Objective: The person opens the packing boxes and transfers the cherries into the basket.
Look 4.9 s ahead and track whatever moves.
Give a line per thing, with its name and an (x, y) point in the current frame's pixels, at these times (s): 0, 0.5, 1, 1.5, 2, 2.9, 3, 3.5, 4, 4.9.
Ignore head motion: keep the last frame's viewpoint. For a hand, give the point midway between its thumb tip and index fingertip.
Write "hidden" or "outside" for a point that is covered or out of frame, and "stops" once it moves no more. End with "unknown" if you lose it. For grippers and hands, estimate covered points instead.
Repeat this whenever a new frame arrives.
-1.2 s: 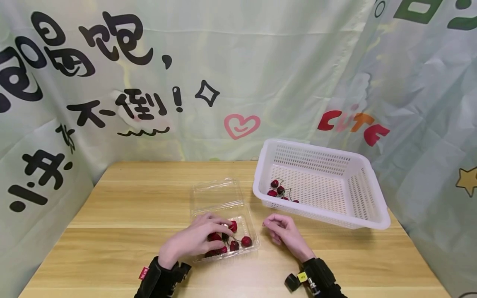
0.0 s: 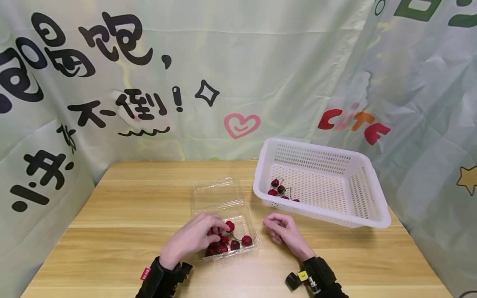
pair of red cherries: (224, 228) (219, 220) (218, 217) (221, 219) (220, 212) (238, 191) (240, 188) (252, 181) (262, 176) (273, 185)
left hand: (229, 237) (228, 231) (224, 219) (219, 214) (219, 209) (235, 199) (237, 197) (248, 189) (260, 182) (272, 184)

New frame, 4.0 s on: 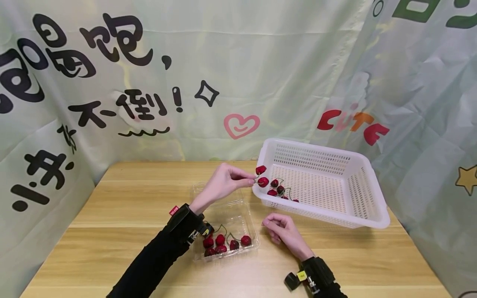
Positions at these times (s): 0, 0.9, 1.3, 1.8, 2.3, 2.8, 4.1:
pair of red cherries: (262, 176) (273, 185) (271, 190) stops
left hand: (259, 182) (271, 184) (253, 180) (204, 196) (202, 199) (206, 202) (210, 205)
right hand: (268, 226) (268, 226) (268, 226) (251, 222) (227, 228) (222, 230) (228, 232)

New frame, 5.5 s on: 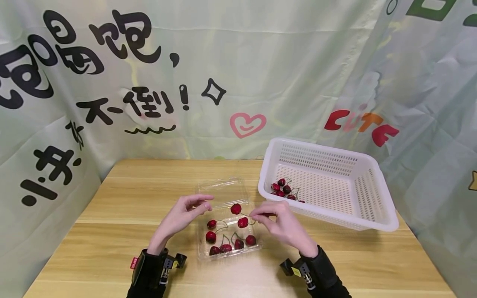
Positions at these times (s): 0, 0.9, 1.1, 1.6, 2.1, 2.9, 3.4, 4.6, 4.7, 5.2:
pair of red cherries: (239, 215) (269, 186) (278, 183) (295, 180) (302, 186) (305, 198) stops
left hand: (214, 203) (213, 205) (213, 205) (214, 206) (214, 206) (217, 222) (219, 228) (227, 243) stops
right hand: (256, 220) (288, 195) (296, 191) (313, 186) (317, 189) (318, 192) (306, 189) (273, 245) (273, 244) (273, 238)

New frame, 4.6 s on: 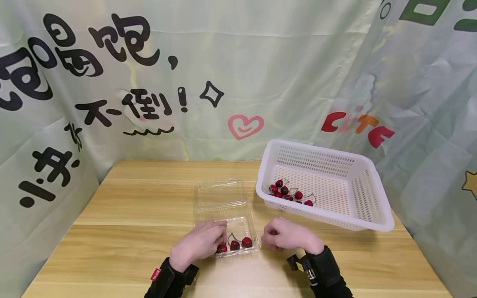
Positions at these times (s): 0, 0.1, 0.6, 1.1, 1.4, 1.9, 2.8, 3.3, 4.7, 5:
pair of red cherries: hidden hidden hidden (210, 228) hidden hidden hidden hidden (222, 222) (224, 212)
left hand: (225, 244) (225, 244) (223, 242) (218, 245) (221, 244) (222, 235) (218, 237) (218, 239) (217, 223) (217, 216)

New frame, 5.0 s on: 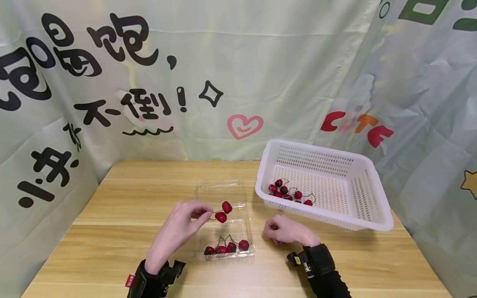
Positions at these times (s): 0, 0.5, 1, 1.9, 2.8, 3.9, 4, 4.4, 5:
pair of red cherries: (224, 212) (228, 204) (246, 195) (273, 185) (273, 189) stops
left hand: (216, 216) (219, 211) (236, 203) (266, 188) (245, 194) (214, 231) stops
right hand: (269, 239) (269, 240) (269, 240) (269, 240) (268, 240) (233, 243) (231, 245) (230, 247) (237, 252)

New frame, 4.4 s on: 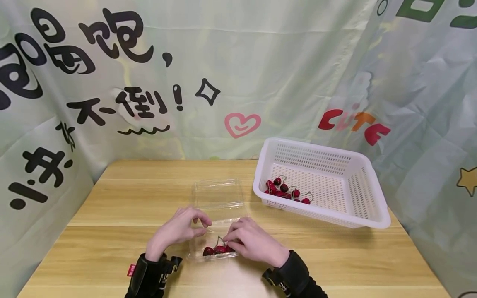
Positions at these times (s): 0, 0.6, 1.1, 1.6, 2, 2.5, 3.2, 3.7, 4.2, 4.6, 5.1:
pair of red cherries: (235, 246) (236, 246) (237, 246) (238, 246) (239, 246) (242, 242) (247, 225) (254, 203) (278, 185) (287, 188) (292, 189)
left hand: (212, 231) (213, 233) (215, 233) (216, 234) (217, 235) (217, 235) (219, 238) (220, 242) (223, 246) (222, 248) (219, 245)
right hand: (228, 247) (235, 252) (234, 255) (236, 249) (237, 247) (242, 234) (247, 219) (262, 199) (289, 184) (298, 184) (302, 185)

